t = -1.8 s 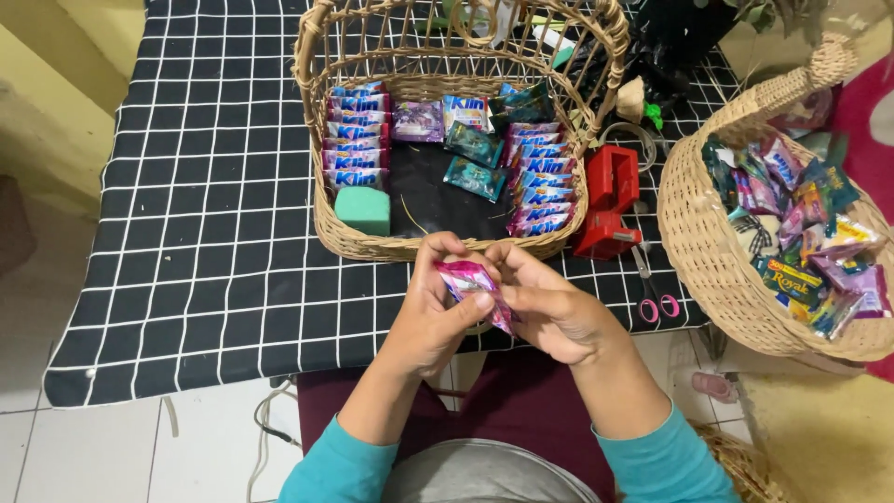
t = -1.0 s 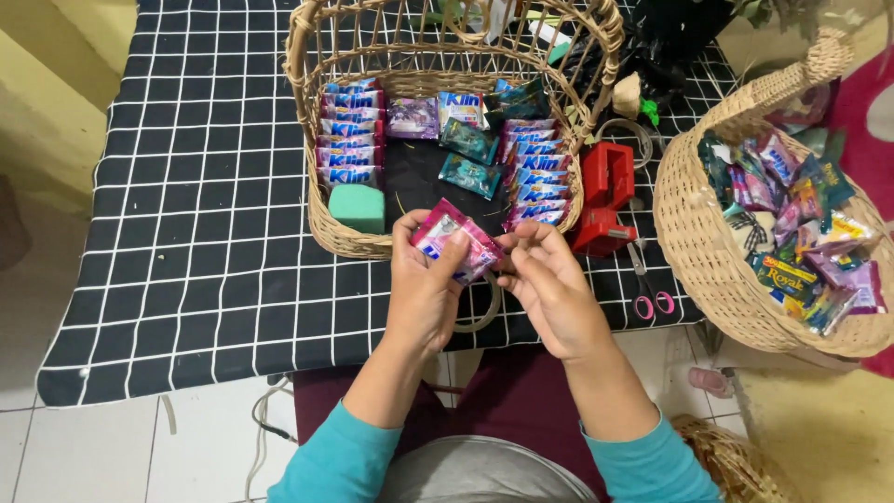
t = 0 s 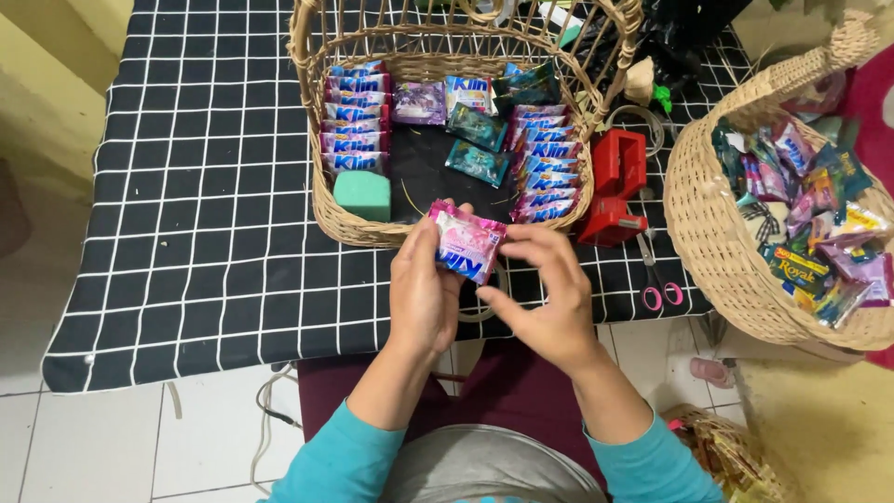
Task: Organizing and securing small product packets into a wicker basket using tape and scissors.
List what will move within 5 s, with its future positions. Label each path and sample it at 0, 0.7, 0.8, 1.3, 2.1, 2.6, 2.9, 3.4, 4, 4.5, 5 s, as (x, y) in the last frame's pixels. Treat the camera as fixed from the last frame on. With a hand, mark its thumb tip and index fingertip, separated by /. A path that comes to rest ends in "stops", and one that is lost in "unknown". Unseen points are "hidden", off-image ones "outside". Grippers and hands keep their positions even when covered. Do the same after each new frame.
pink Klin sachet: (465, 242) (498, 250) (498, 251) (501, 262) (536, 171) (462, 159) (467, 145) (420, 144) (371, 149) (362, 148) (349, 160)
left hand: (431, 225)/(448, 200) (475, 237)/(475, 220) (474, 236)/(475, 224) (470, 266)/(468, 239) (418, 272)/(413, 285) (350, 208)/(349, 186) (336, 191)/(345, 168) (341, 197)/(347, 173) (341, 200)/(350, 180) stops
right hand: (477, 287)/(505, 246) (517, 246)/(519, 219) (518, 245)/(517, 220) (512, 262)/(513, 237) (562, 170)/(552, 157) (466, 188)/(465, 136) (483, 144)/(478, 154) (420, 161)/(433, 151) (387, 159)/(376, 130) (380, 158)/(365, 130) (372, 169)/(352, 149)

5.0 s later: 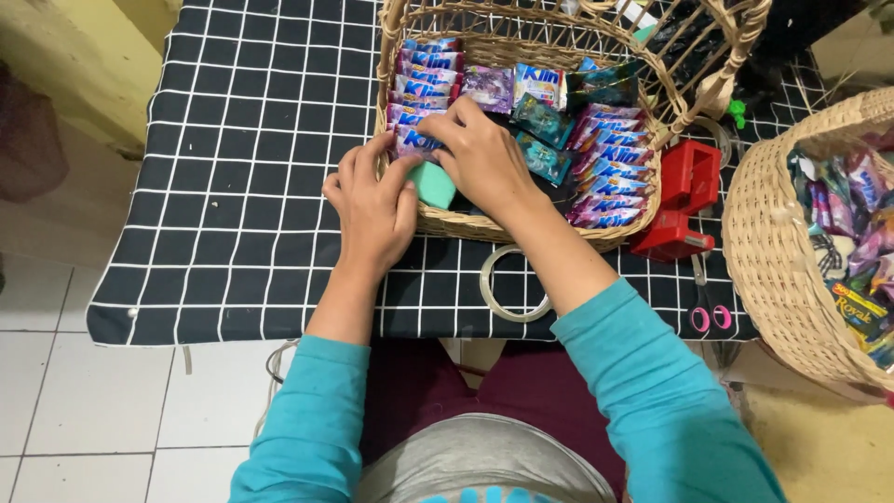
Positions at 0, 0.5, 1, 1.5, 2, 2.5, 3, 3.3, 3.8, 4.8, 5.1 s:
teal Royale sachet: (858, 310) (858, 310) (858, 310) (858, 310) (858, 310) (857, 304) (844, 296) (864, 289) (753, 264) (641, 262) (626, 266)
left hand: (405, 187)/(420, 160) (401, 182)/(412, 138) (405, 180)/(412, 139) (478, 199)/(474, 211) (521, 227)/(525, 216) (499, 219)/(523, 220) (494, 227)/(520, 217) (496, 226)/(522, 218) (513, 231)/(518, 232) (603, 263)/(604, 247) (586, 266)/(593, 251)
right hand: (436, 152)/(421, 129) (445, 157)/(437, 145) (515, 176)/(508, 148) outside outside (832, 329)/(857, 284) (819, 304)/(835, 282) (890, 288)/(881, 297) (774, 263)/(803, 237) (636, 259)/(637, 243) (620, 258)/(615, 260)

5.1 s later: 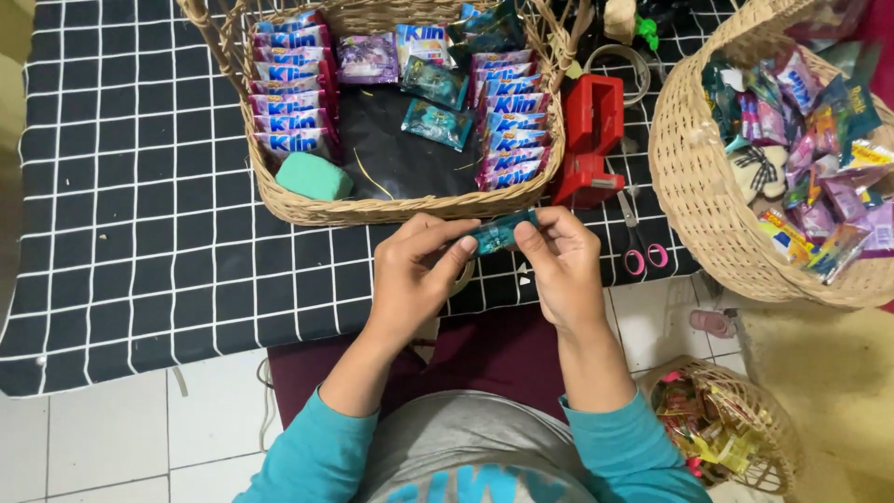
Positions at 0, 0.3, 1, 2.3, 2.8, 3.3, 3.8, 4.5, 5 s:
teal Royale sachet: (501, 233) (533, 229) (526, 233) stops
clear tape roll: (441, 263) (437, 258) (463, 269) (437, 246) (423, 258) (451, 266) (431, 262) (427, 245) (433, 246)
pink and black scissors: (636, 236) (636, 236) (636, 236) (636, 236) (636, 236) (636, 236) (638, 235) (687, 257) (524, 288)
left hand: (472, 238)/(477, 221) (461, 304)/(449, 267) (447, 302)/(455, 300) (467, 299)/(465, 287) (463, 289)/(451, 275) (464, 289)/(468, 292) (432, 273)/(437, 252) (422, 270)/(431, 244) (431, 271)/(444, 247)
right hand: (519, 221)/(516, 223) (557, 223)/(573, 206) (513, 254)/(503, 225) (493, 266)/(493, 273) (483, 304)/(491, 308) (490, 289)/(498, 289) (645, 265)/(650, 242) (689, 290)/(697, 245) (546, 326)/(537, 280)

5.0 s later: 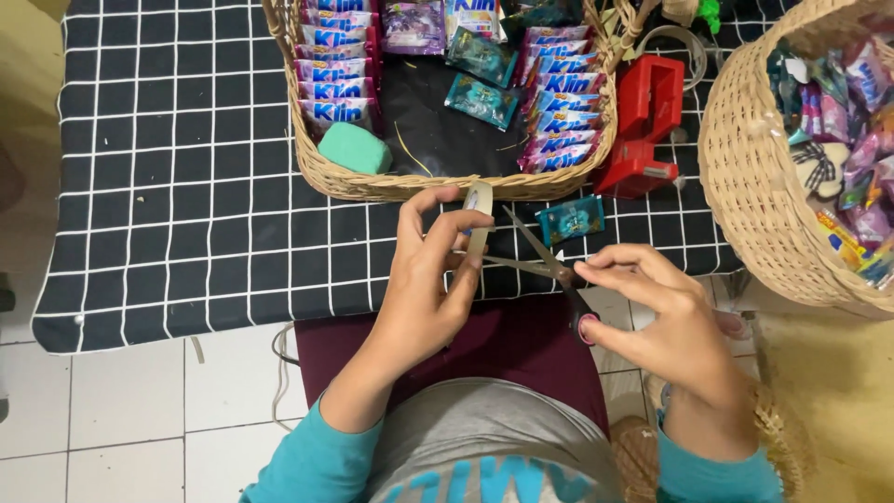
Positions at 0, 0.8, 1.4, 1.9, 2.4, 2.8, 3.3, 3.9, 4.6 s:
teal Royale sachet: (570, 219) (570, 219) (570, 219) (570, 219) (572, 222) (557, 232) (525, 265) (516, 265) (510, 272)
clear tape roll: (478, 226) (478, 241) (455, 244) stops
pink and black scissors: (564, 275) (630, 249) (681, 233) stops
left hand: (474, 252)/(491, 228) (473, 278)/(504, 281) (484, 298)/(502, 252) (518, 297)/(529, 257) (496, 280)/(494, 228) (499, 264)/(492, 261) (513, 266)/(510, 246) (502, 252)/(504, 249) (502, 257)/(502, 258)
right hand: (582, 316)/(579, 269) (629, 273)/(644, 234) (680, 259)/(678, 254) (522, 265)/(530, 249) (588, 230)/(630, 213) (583, 229)/(650, 208) (553, 267)/(648, 221) (553, 256)/(648, 218) (521, 255)/(527, 258)

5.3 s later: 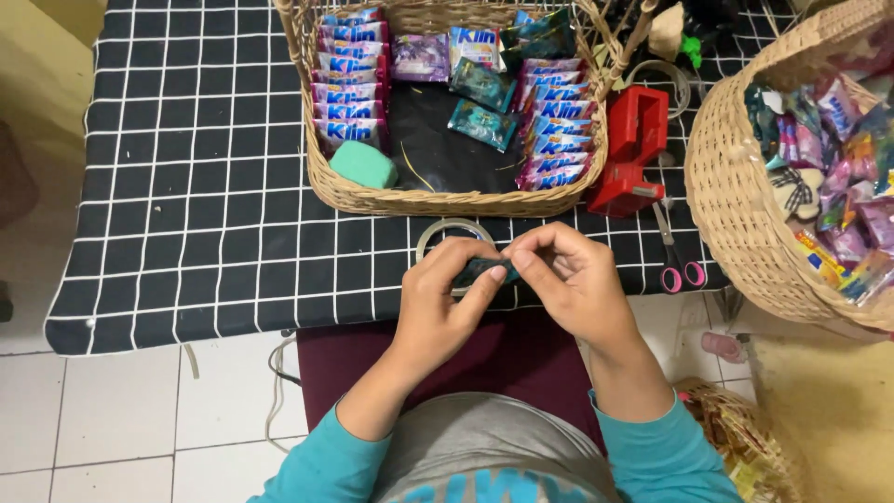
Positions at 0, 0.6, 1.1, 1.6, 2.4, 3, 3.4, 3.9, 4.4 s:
teal Royale sachet: (487, 271) (504, 290) (509, 295) (480, 252) (498, 255) (494, 235) (547, 230) (552, 229) (516, 244)
left hand: (501, 267)/(502, 260) (494, 288)/(510, 296) (498, 286)/(515, 287) (477, 249)/(471, 216) (471, 246)/(475, 234) (454, 232)/(462, 219) (477, 249)/(475, 224) (452, 241)/(462, 260) (480, 245)/(477, 223)
right hand: (513, 252)/(512, 256) (505, 305)/(508, 270) (516, 278)/(505, 264) (499, 254)/(499, 234) (532, 230)/(517, 245) (567, 233)/(527, 233) (550, 234)/(555, 221) (553, 238)/(555, 218) (514, 259)/(532, 224)

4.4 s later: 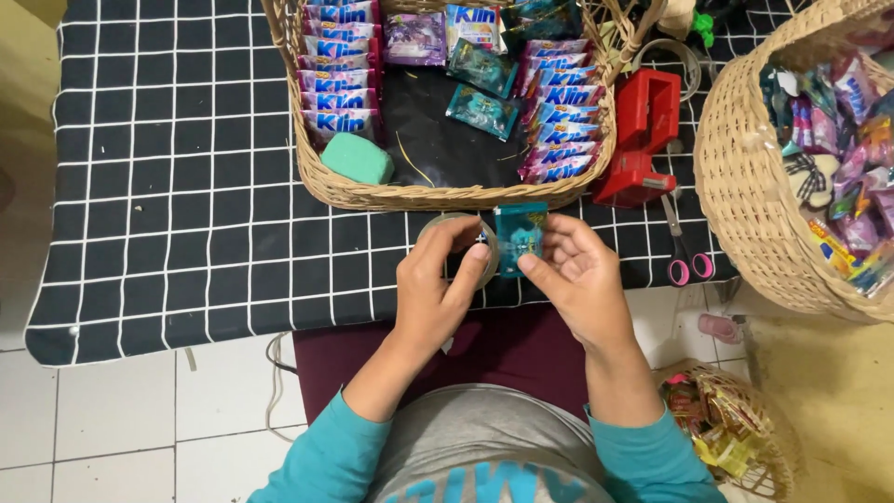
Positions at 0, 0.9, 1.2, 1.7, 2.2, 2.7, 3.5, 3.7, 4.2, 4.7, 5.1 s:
teal Royale sachet: (520, 239) (505, 278) (495, 273) (515, 252) (531, 200) (450, 115) (417, 111) (419, 110) (421, 105) (420, 107) (415, 122)
left hand: (483, 244)/(479, 220) (480, 252)/(489, 246) (465, 248)/(471, 240) (449, 241)/(449, 240) (404, 235)/(416, 239) (426, 242)/(423, 232) (428, 246)/(425, 236) (428, 246)/(425, 236) (387, 143)/(374, 99) (379, 152)/(373, 109) (380, 153)/(375, 113)
right hand: (518, 256)/(536, 219) (507, 265)/(503, 255) (524, 259)/(509, 244) (540, 251)/(544, 222) (557, 208)/(564, 179) (476, 122)/(472, 101) (439, 113)/(432, 96) (441, 110)/(433, 93) (448, 105)/(442, 87) (446, 110)/(441, 91) (429, 117)/(421, 106)

